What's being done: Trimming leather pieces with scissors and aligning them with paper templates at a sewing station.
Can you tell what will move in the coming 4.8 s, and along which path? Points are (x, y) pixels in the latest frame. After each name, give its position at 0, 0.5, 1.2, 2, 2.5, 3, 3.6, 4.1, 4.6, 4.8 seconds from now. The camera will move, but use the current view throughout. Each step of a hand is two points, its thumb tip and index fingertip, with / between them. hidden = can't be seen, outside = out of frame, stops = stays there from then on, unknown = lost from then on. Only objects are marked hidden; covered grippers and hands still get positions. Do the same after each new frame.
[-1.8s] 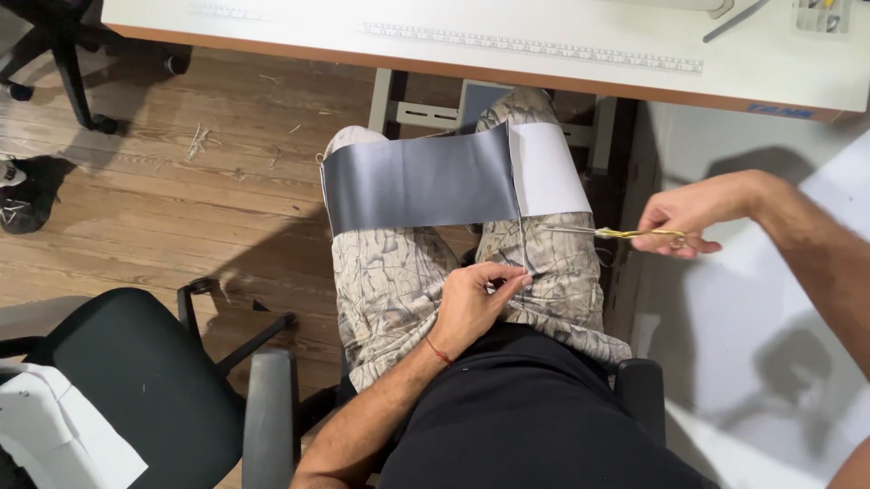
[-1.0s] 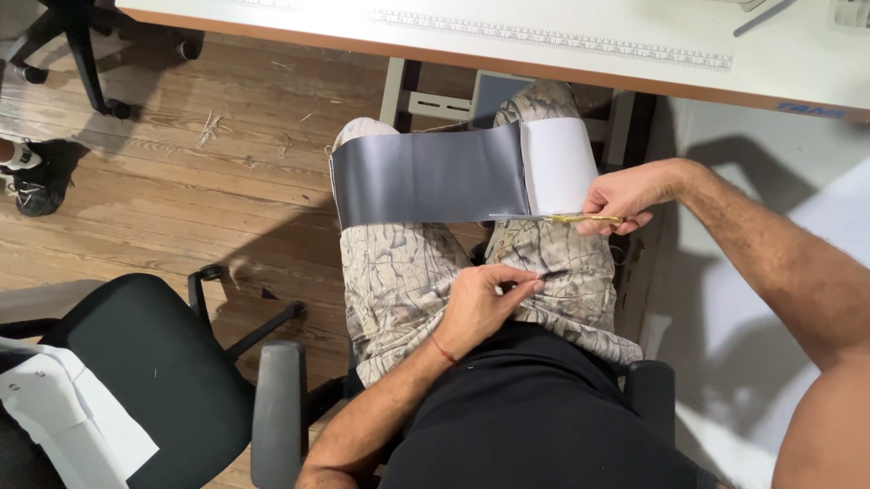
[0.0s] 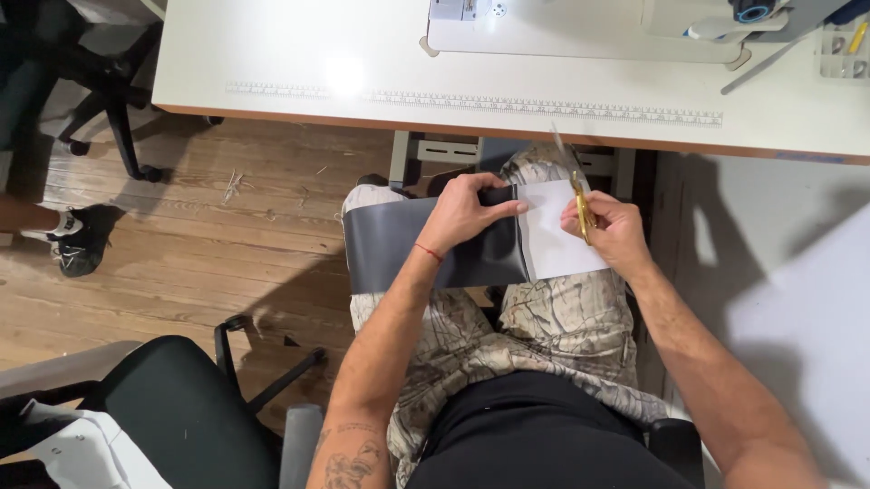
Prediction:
gold-handled scissors: (579, 194) (705, 110) (681, 100) (681, 100) (681, 100) (692, 94) (681, 102) (553, 241) (454, 283) (444, 286)
black leather strip with white ends: (462, 244) (471, 244) (450, 251) (498, 261) (491, 268) (484, 267) (479, 273) (479, 277) (467, 292) (461, 296)
left hand: (524, 208)/(505, 191) (521, 216)/(502, 198) (388, 305)/(353, 263) (386, 242)/(384, 235) (385, 239)/(379, 222) (368, 222)/(371, 231) (348, 241)/(346, 255) (374, 280)/(380, 284) (385, 298)/(399, 302) (382, 303)/(397, 309)
right hand: (560, 224)/(563, 217) (691, 154)/(719, 144) (516, 303)/(492, 245) (651, 267)/(625, 256) (698, 174)/(717, 166) (719, 116)/(731, 98) (687, 138)/(704, 119) (554, 261)/(572, 273) (473, 266)/(503, 290) (463, 270)/(493, 290)

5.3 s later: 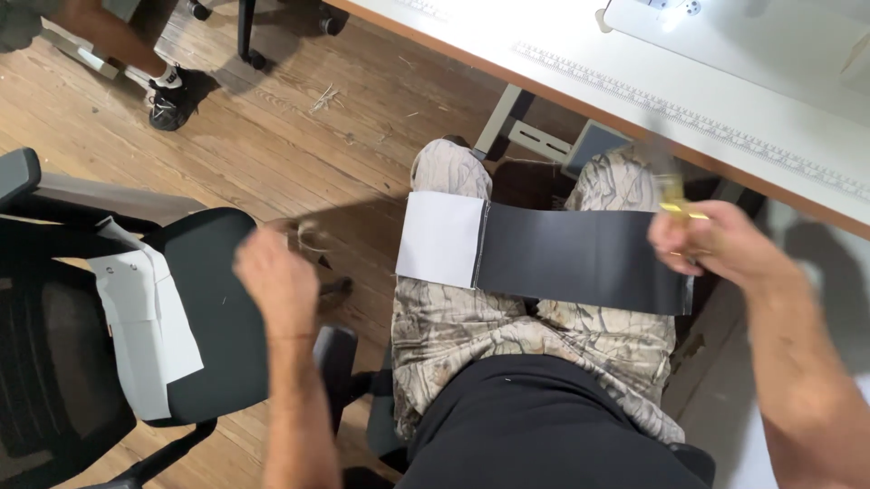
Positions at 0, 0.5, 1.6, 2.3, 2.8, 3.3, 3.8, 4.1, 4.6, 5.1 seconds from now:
gold-handled scissors: (674, 204) (706, 206) hidden outside stops
black leather strip with white ends: (560, 254) (573, 256) (622, 250) (578, 228) (571, 247) (601, 237) (630, 79) (614, 62) (548, 6) outside
left hand: (276, 250)/(283, 236) (398, 258)/(401, 245) (479, 231)/(470, 191) (512, 244)/(535, 232) (422, 212)/(420, 218) (393, 167)/(385, 170) outside outside outside (584, 37)/(637, 3)
right hand: (664, 239)/(671, 254) (694, 254)/(707, 234) unknown

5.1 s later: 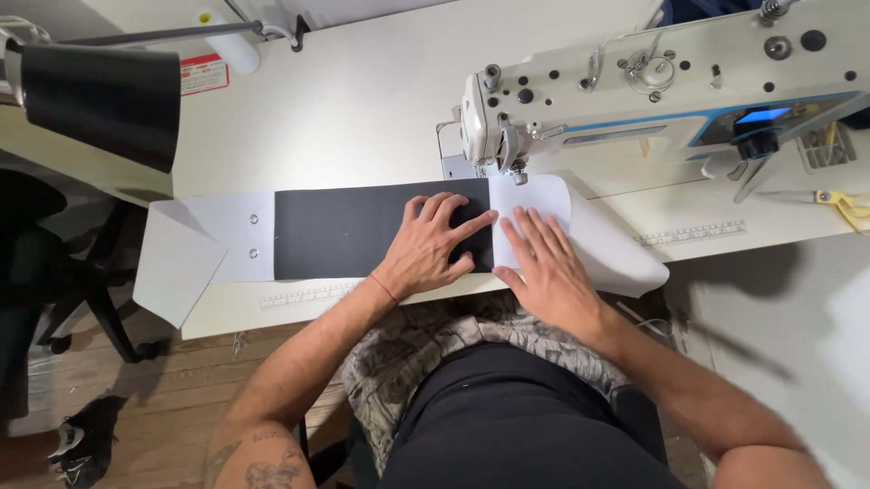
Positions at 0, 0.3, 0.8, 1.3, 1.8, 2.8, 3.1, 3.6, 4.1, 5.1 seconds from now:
left hand: (468, 254)/(491, 211) (467, 252)/(487, 206) (485, 243)/(490, 194) (487, 222)/(489, 188) (488, 223)/(487, 181) (491, 228)/(488, 198) (495, 240)/(491, 200) (498, 250)/(488, 208) (499, 248)/(490, 206) (494, 243)/(486, 200)
right hand: (495, 269)/(500, 223) (497, 268)/(498, 217) (480, 290)/(491, 236) (482, 300)/(484, 237) (481, 301)/(486, 235) (506, 303)/(511, 242) (585, 276)/(617, 224) (703, 215)/(735, 216) (593, 262)/(612, 220) (672, 209)/(702, 177)

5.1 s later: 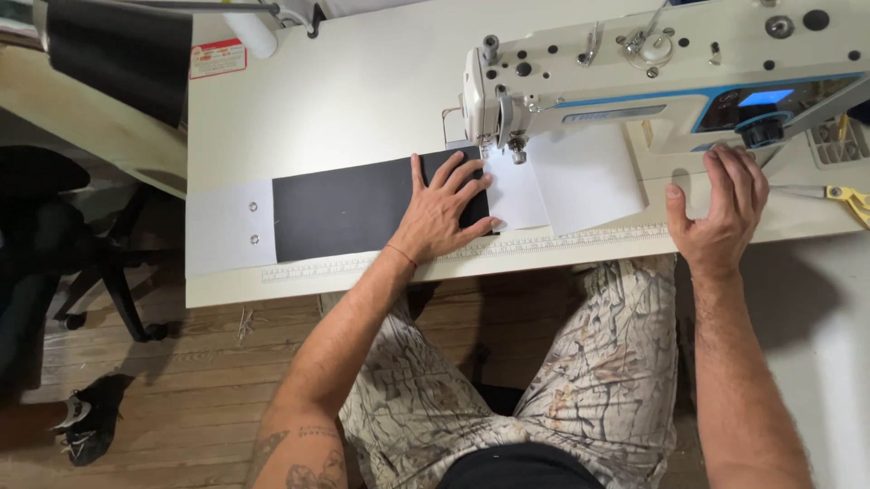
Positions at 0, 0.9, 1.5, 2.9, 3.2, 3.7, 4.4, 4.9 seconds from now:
black leather strip with white ends: (381, 206) (382, 204) (384, 199) (385, 192) (385, 187) (384, 176) (386, 165) (387, 155)
left hand: (498, 222)/(491, 180) (501, 225)/(496, 182) (504, 222)/(488, 158) (504, 207)/(488, 143) (504, 204)/(486, 141) (501, 194)/(485, 131) (498, 183)/(490, 129) (496, 173)/(489, 114)
right hand: (676, 189)/(708, 159) (663, 184)/(687, 167) (503, 244)/(514, 196) (505, 232)/(516, 180) (505, 228)/(515, 176) (509, 216)/(520, 165) (516, 202)/(529, 155) (516, 195)/(539, 160)

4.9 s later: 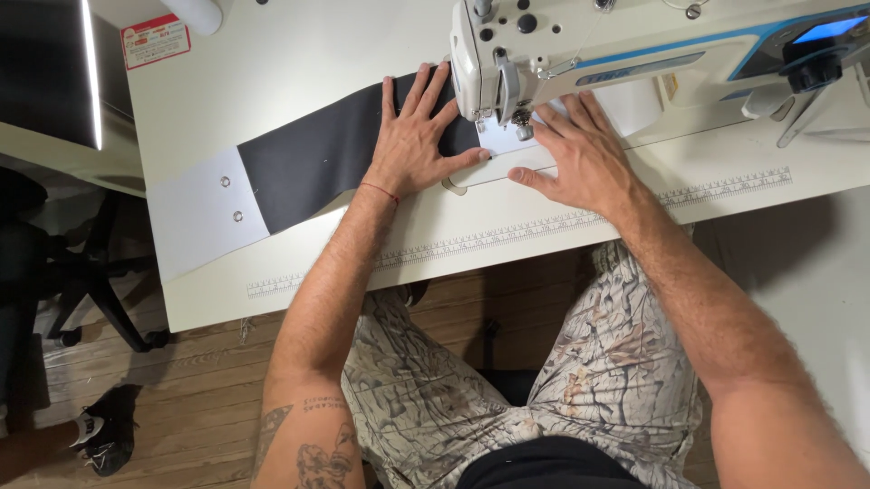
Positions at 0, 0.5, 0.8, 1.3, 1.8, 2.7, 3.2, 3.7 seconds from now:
black leather strip with white ends: (359, 144) (358, 131) (353, 126) (344, 126) (346, 126) (344, 133) (347, 134) (347, 157)
left hand: (487, 153)/(472, 82) (484, 149)/(470, 73) (485, 160)/(466, 65) (481, 164)/(461, 62) (485, 163)/(462, 59) (488, 162)/(457, 55) (490, 147)/(440, 50) (492, 144)/(436, 58)
right hand: (512, 175)/(534, 129) (512, 168)/(536, 119) (586, 175)/(609, 112) (690, 156)/(718, 133) (699, 158)/(712, 154) (715, 162)/(721, 167) (716, 160)/(722, 162) (715, 161)/(724, 158)

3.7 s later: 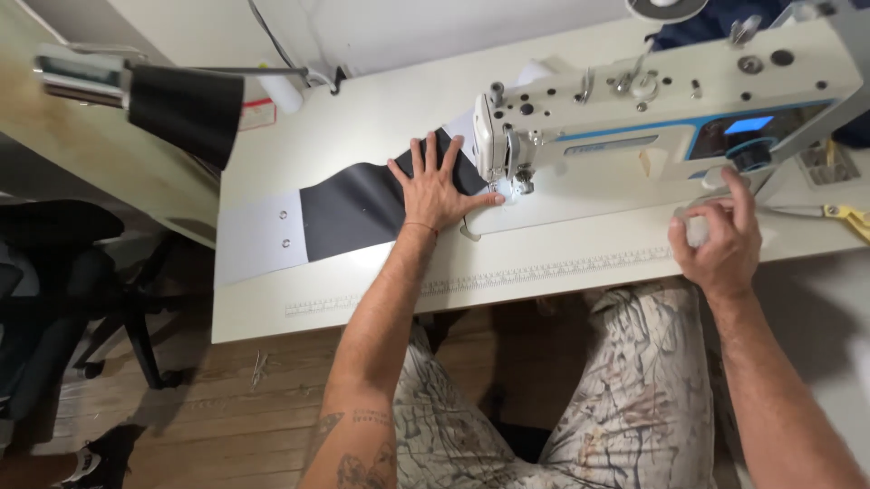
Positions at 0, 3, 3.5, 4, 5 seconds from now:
gold-handled scissors: (832, 213) hidden hidden (530, 229) (523, 250)
black leather strip with white ends: (383, 201) (443, 277) (431, 336) (506, 305) (511, 296)
left hand: (499, 197)/(459, 134) (384, 223)/(374, 228) (422, 262)/(434, 262) (452, 276)/(458, 280) (454, 278)/(465, 290)

